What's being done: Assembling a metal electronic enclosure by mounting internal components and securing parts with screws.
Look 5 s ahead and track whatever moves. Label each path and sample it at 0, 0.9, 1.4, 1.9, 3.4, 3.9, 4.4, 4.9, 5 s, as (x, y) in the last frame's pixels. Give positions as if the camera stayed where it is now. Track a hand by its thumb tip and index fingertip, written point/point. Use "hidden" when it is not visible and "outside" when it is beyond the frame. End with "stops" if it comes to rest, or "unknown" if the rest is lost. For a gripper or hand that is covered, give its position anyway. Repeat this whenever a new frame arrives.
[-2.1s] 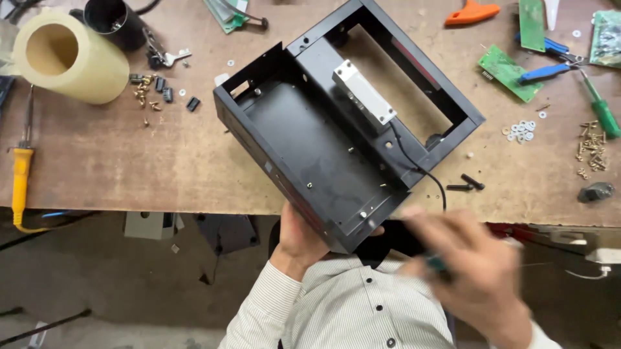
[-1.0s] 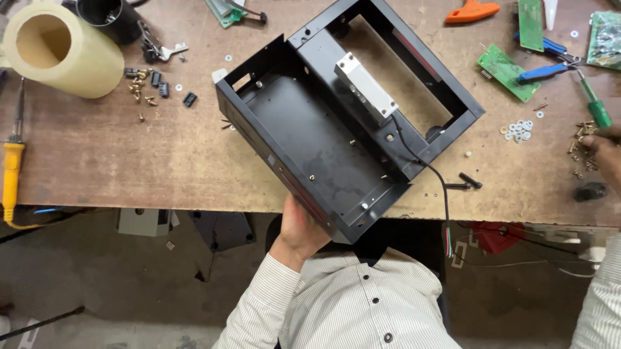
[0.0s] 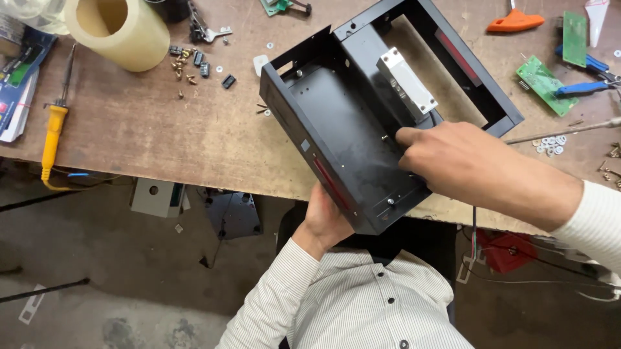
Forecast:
long green-handled nut driver: (534, 138) (538, 117) (532, 121) (533, 120) (574, 129) (569, 142) (534, 151) (497, 162) (497, 161)
right hand: (427, 167)/(415, 169) (429, 170)/(423, 170) (429, 177)/(419, 175) (428, 178)/(422, 173) (427, 230)/(415, 166) (428, 226)/(423, 167) unknown

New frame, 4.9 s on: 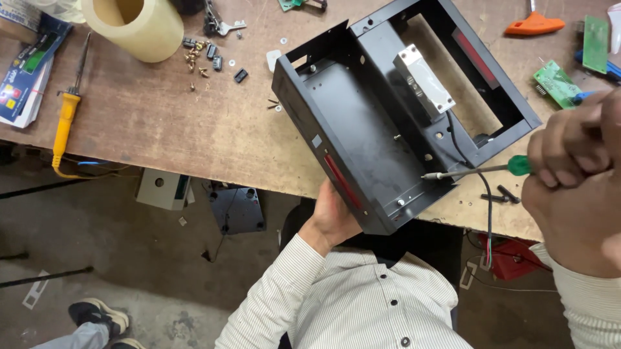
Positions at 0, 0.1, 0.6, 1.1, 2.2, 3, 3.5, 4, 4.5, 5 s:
long green-handled nut driver: (509, 167) (511, 165) (483, 172) (485, 164) (479, 155) (482, 156) (474, 158) (468, 164) (480, 153) (504, 145)
right hand: (616, 105)/(591, 160) (595, 104)/(578, 147) (448, 181)/(460, 150) (457, 174)/(490, 131) (447, 173)/(487, 121) (445, 171)/(479, 123) (447, 171)/(487, 118) (445, 175)/(471, 119) (446, 169)/(479, 122) (480, 161)/(566, 79)

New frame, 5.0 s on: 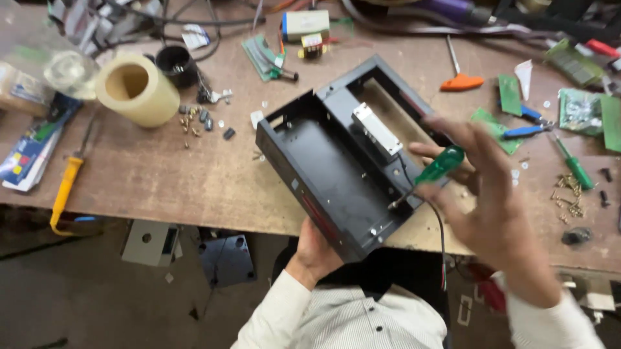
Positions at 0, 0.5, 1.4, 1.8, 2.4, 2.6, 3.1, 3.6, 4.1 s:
black metal enclosure with load cell: (357, 157) (361, 158) (365, 157) (369, 156) (370, 159) (372, 154) (389, 148) (386, 154) (382, 154)
long green-handled nut driver: (427, 176) (436, 187) (470, 207) (566, 233) (557, 104) (550, 97) stops
left hand: (319, 206)/(358, 204) (316, 208)/(357, 208) (299, 214)/(335, 205) (332, 213)/(331, 206) (369, 224)/(354, 217) (370, 230)/(360, 221) (373, 228)/(363, 208) (376, 226)/(358, 208) (373, 229)/(356, 208)
right hand: (416, 191)/(452, 130) (438, 196)/(443, 160) (473, 191)/(468, 190) (569, 219)/(565, 210) (552, 140)/(559, 116) (582, 160)/(589, 151) (555, 190)/(564, 187) (537, 169)/(536, 159) (445, 188)/(437, 184)

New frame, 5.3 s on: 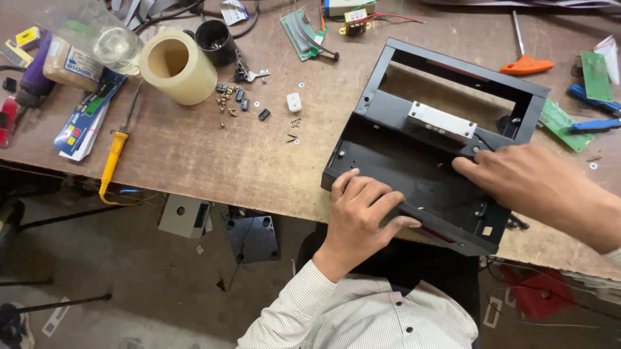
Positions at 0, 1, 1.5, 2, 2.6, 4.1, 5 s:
black metal enclosure with load cell: (435, 145) (435, 144) (435, 143) (435, 143) (433, 143) (418, 151) (426, 149)
left hand: (416, 223)/(398, 200) (417, 221)/(398, 197) (417, 220)/(400, 197) (418, 221)/(401, 197) (418, 221)/(400, 198) (383, 197)/(374, 185) (378, 212)/(371, 206)
right hand: (494, 180)/(459, 155) (479, 185)/(487, 154) (496, 187)/(515, 127) (488, 181)/(505, 129) (487, 175)/(500, 124) (474, 188)/(508, 144) outside

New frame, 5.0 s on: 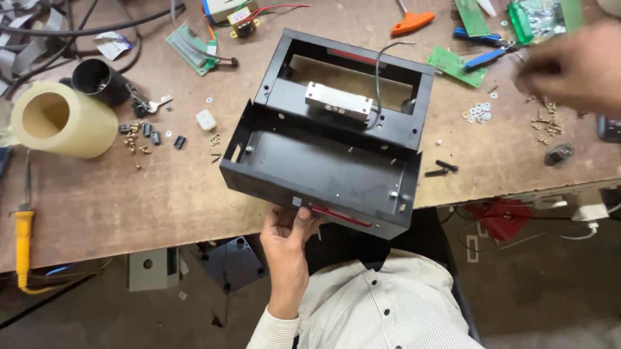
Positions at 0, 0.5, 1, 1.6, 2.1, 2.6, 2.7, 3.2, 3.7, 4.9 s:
right hand: (514, 95)/(513, 85) (532, 126)/(540, 121) (368, 151)/(353, 147) (365, 154)/(356, 151) (363, 146)/(356, 141) (343, 136)/(341, 130) (340, 126)/(345, 107) (347, 147)/(349, 54) (349, 148)/(340, 70) (347, 149)/(332, 70)

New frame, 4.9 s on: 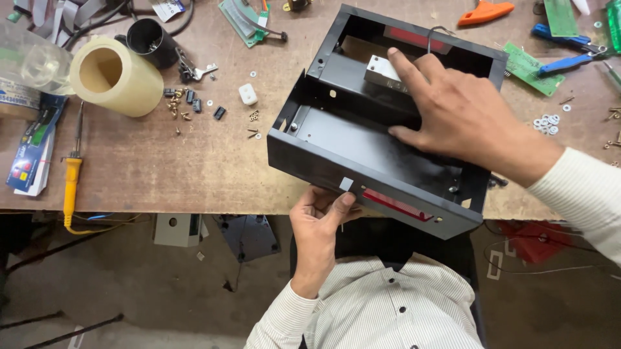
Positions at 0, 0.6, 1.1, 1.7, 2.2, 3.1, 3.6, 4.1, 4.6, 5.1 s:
left hand: (347, 193)/(344, 187) (345, 193)/(341, 192) (345, 194)/(341, 191) (345, 192)/(340, 192) stops
right hand: (398, 136)/(399, 47) (398, 128)/(398, 48) (406, 135)/(398, 49) (450, 154)/(421, 53) (405, 150)/(421, 48) (602, 143)/(601, 140) (537, 165)/(524, 151) (394, 198)/(372, 191) (407, 201)/(375, 193) (396, 195)/(393, 187)

